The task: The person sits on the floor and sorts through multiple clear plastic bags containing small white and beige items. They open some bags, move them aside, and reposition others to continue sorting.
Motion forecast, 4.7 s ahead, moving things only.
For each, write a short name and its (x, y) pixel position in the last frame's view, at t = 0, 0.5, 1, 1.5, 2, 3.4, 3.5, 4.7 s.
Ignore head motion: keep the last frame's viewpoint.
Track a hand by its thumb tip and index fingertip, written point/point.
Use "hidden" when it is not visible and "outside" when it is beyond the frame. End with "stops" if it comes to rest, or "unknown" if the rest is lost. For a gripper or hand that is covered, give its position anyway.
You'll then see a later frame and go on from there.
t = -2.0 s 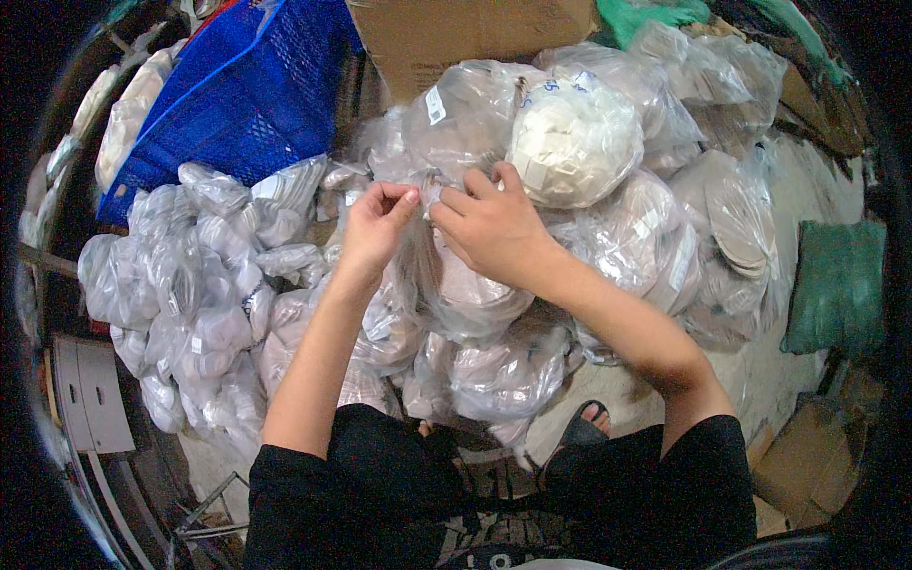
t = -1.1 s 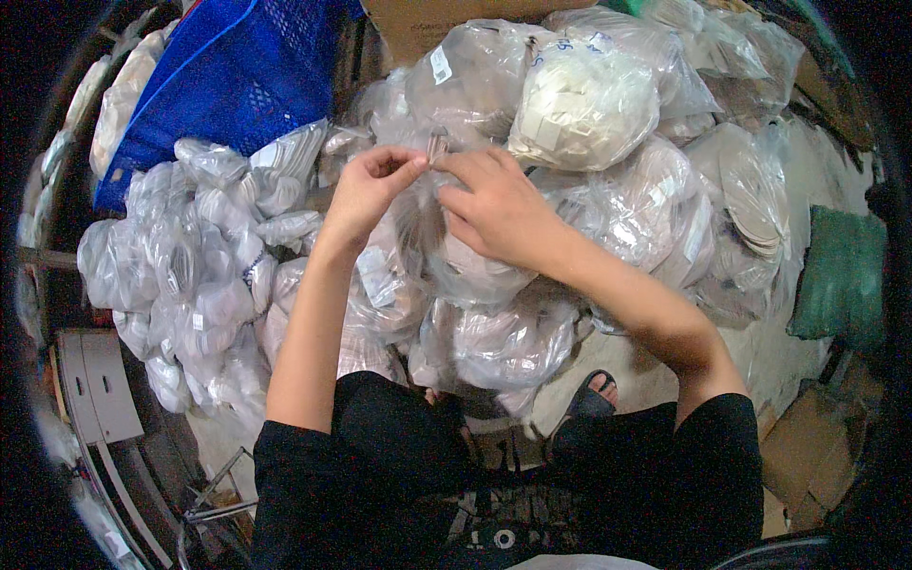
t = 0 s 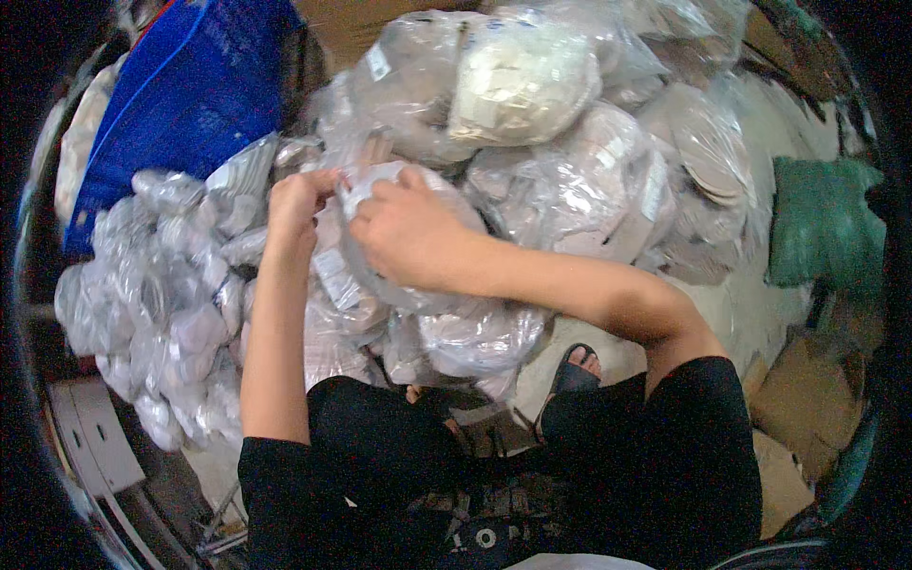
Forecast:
left hand: (331, 175)/(339, 177) (329, 157)/(335, 176) (333, 161)/(340, 170) (330, 161)/(347, 174) (328, 156)/(344, 170) (361, 166)/(380, 160) (360, 166)/(379, 160) (316, 165)/(327, 160)
right hand: (378, 250)/(374, 235) (367, 238)/(380, 231) (371, 255)/(373, 245) (375, 217)/(389, 209) (390, 204)/(400, 194) (374, 163)/(369, 141) (376, 165)/(372, 145) (367, 191)/(364, 178)

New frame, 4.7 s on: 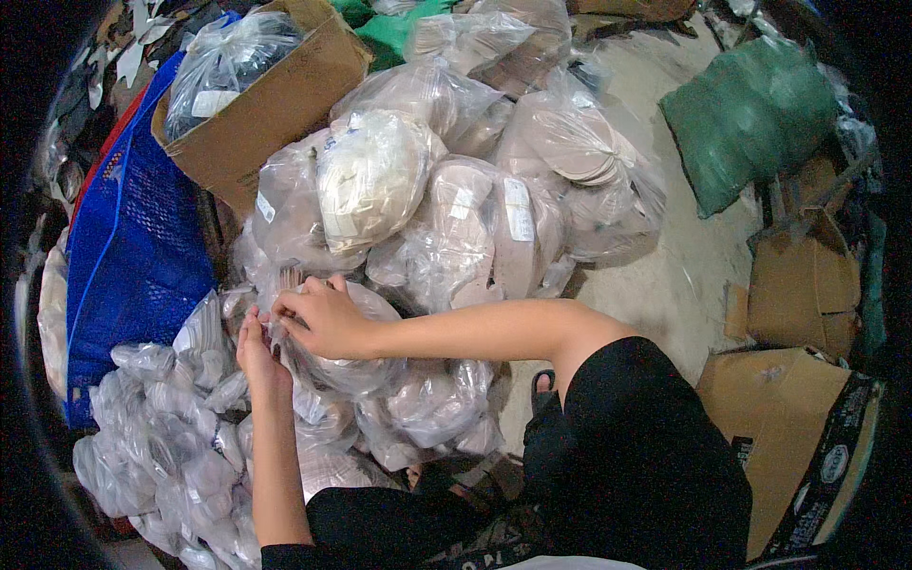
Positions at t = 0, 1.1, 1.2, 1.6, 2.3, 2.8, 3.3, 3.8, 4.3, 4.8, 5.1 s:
clear bag of stacked beige pads: (349, 349) (354, 340) (352, 335) (343, 321) (348, 335) (344, 341) (354, 329) (354, 330) (341, 341) stops
left hand: (247, 313)/(254, 305) (272, 309)/(263, 299) (286, 303)/(281, 297) (307, 282)/(295, 273) (316, 286)/(310, 277) (314, 283)/(307, 278) (308, 270)/(310, 268) (314, 271)/(314, 269) (306, 294)/(305, 289) stops
right hand: (285, 324)/(281, 314) (293, 304)/(288, 301) (300, 294)/(292, 290) (326, 272)/(322, 269) (313, 277)/(308, 277) (315, 286)/(301, 277) (310, 272)/(308, 258) (329, 271)/(320, 255) (314, 296)/(309, 287) (332, 306)/(313, 302) (326, 311)/(316, 305)

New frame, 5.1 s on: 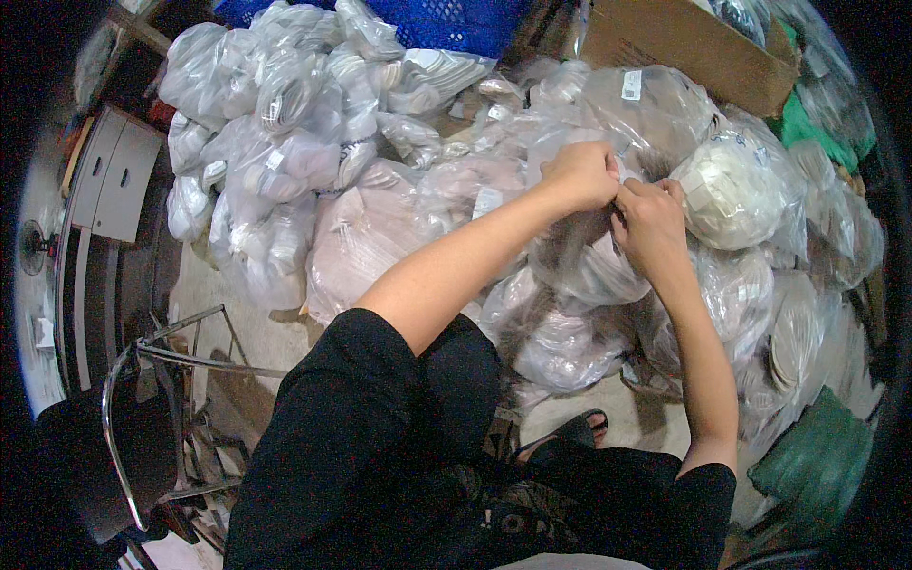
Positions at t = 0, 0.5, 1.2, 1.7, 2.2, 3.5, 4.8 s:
clear bag of stacked beige pads: (587, 239) (594, 245) (606, 248) (575, 229) (408, 96) (507, 143) (507, 143)
labeled clear bag of small beige pieces: (467, 197) (467, 197) (467, 197) (467, 197) (467, 197) (380, 117) (413, 142)
knotted clear bag of curved beige pieces: (567, 346) (567, 346) (567, 346) (567, 346) (567, 346) (564, 320) (561, 325)
left hand: (611, 176)/(605, 173) (613, 173)/(617, 165) (627, 190)/(616, 172) (575, 173)/(557, 157) (370, 70)/(360, 95) (337, 58)/(317, 65) (412, 92)/(419, 55)
right hand: (617, 212)/(619, 200) (617, 205)/(623, 201) (632, 216)/(640, 226) (644, 204)/(649, 218) (586, 284)/(595, 263) (535, 348)/(532, 294) (570, 340)/(577, 317)

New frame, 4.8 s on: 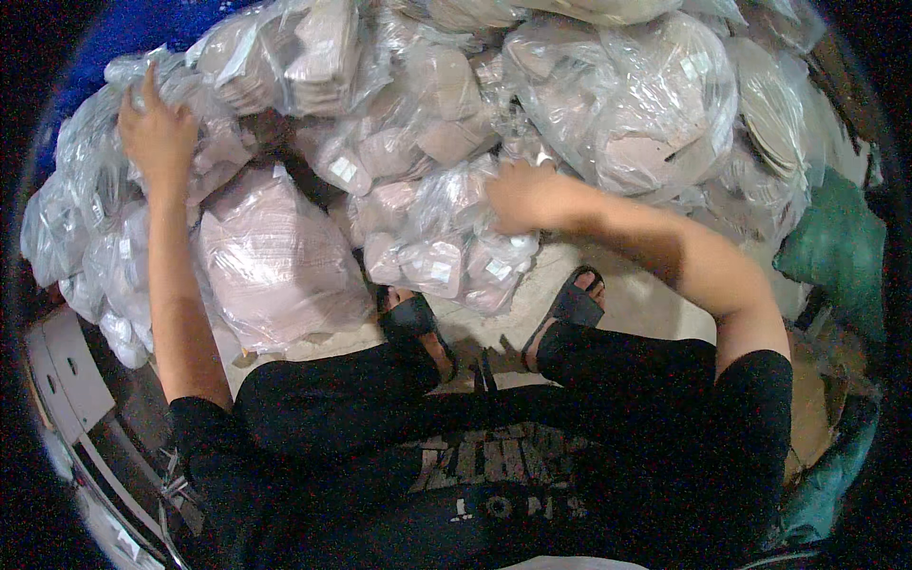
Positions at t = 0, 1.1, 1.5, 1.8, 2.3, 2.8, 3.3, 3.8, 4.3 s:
knotted clear bag of curved beige pieces: (477, 207) (460, 170) (291, 204) (285, 202) (274, 201) stops
small clear packet with large white label: hidden (410, 273) (410, 273) (410, 273) (423, 220) (479, 159) (469, 168) (375, 211) (382, 189)
large clear bag of beige insoles: (627, 100) (627, 100) (627, 100) (627, 100) (627, 100) (627, 100) (627, 100) (606, 128) (612, 134)
left hand: (178, 95)/(156, 63) (441, 105)/(455, 129) (278, 174)/(264, 159) (314, 137)/(301, 144) (420, 204)/(424, 185) (444, 120)/(447, 112) (445, 124)/(452, 118) (396, 197)/(411, 166) (466, 85)/(461, 80)
right hand: (503, 214)/(499, 184) (508, 72)/(492, 71) (629, 70)/(654, 40) (671, 53)/(713, 28) (660, 37)/(685, 13) (659, 37)/(685, 9) (659, 37)/(684, 6) (594, 70)/(628, 65) (534, 180)/(555, 186)

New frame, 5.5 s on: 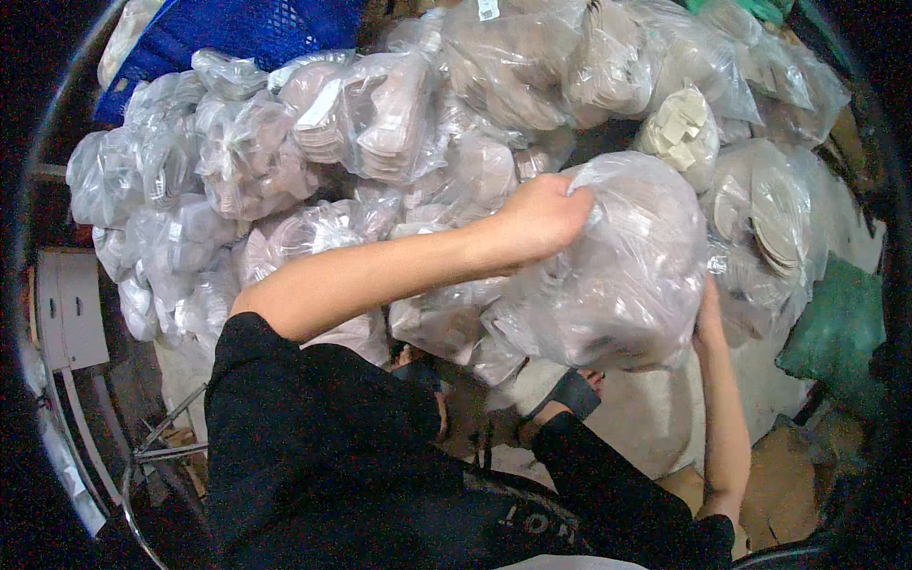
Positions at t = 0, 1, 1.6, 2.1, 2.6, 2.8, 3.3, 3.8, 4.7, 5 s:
large clear bag of beige insoles: (613, 264) (307, 77) (324, 71) (323, 88) (332, 68) stops
clear bag of beige pieces with green sticker: hidden (665, 273) (624, 307) stops
left hand: (590, 192)/(582, 220) (218, 67)/(217, 81) (255, 53)/(244, 69) (278, 53)/(252, 35) (296, 43)/(279, 27) (289, 42)/(277, 31) (285, 44)/(272, 31) stops
right hand: (705, 267)/(682, 264) (641, 93)/(633, 104) (631, 274)/(664, 229) (633, 261)/(663, 231) (628, 268)/(645, 250) (627, 268)/(643, 250) (635, 261)/(642, 245) stops

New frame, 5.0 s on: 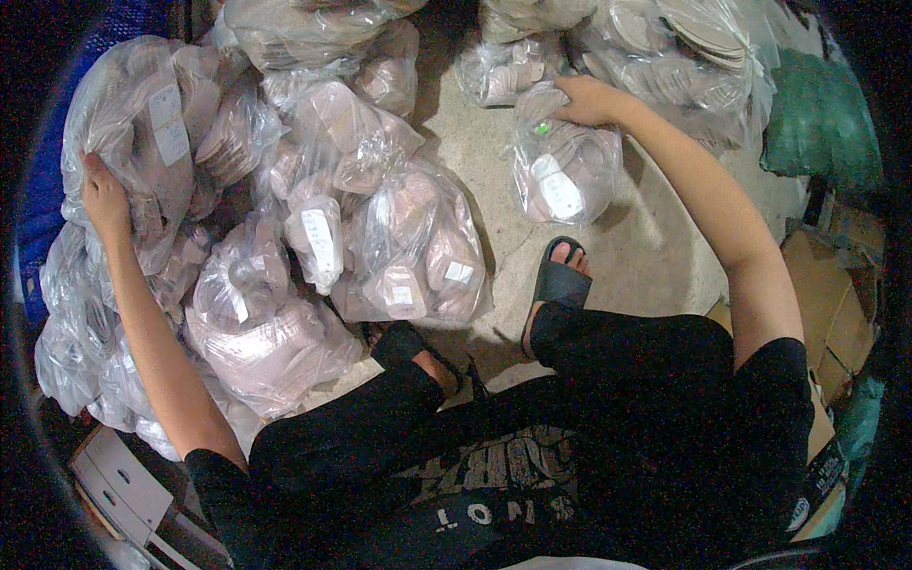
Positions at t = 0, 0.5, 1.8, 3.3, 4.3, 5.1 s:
clear bag of beige pieces with green sticker: (566, 165) (565, 167) (372, 304) (377, 299) stops
small clear bag of beige tabs: (509, 71) (509, 71) (509, 71) (514, 119) (565, 138) (565, 138)
clear bag of white pieces: (534, 14) (534, 14) (534, 14) (534, 14) (525, 35) (491, 98)
left hand: (92, 155)/(89, 153) (93, 154)/(89, 152) (96, 163)/(90, 163) (98, 165)/(90, 157) (104, 173)/(97, 165) (98, 176)/(92, 168)
right hand: (550, 118)/(559, 91) (551, 125)/(566, 101) (421, 272)/(374, 269) (503, 139)/(489, 120) (513, 83)/(501, 69) (723, 14)/(755, 32)

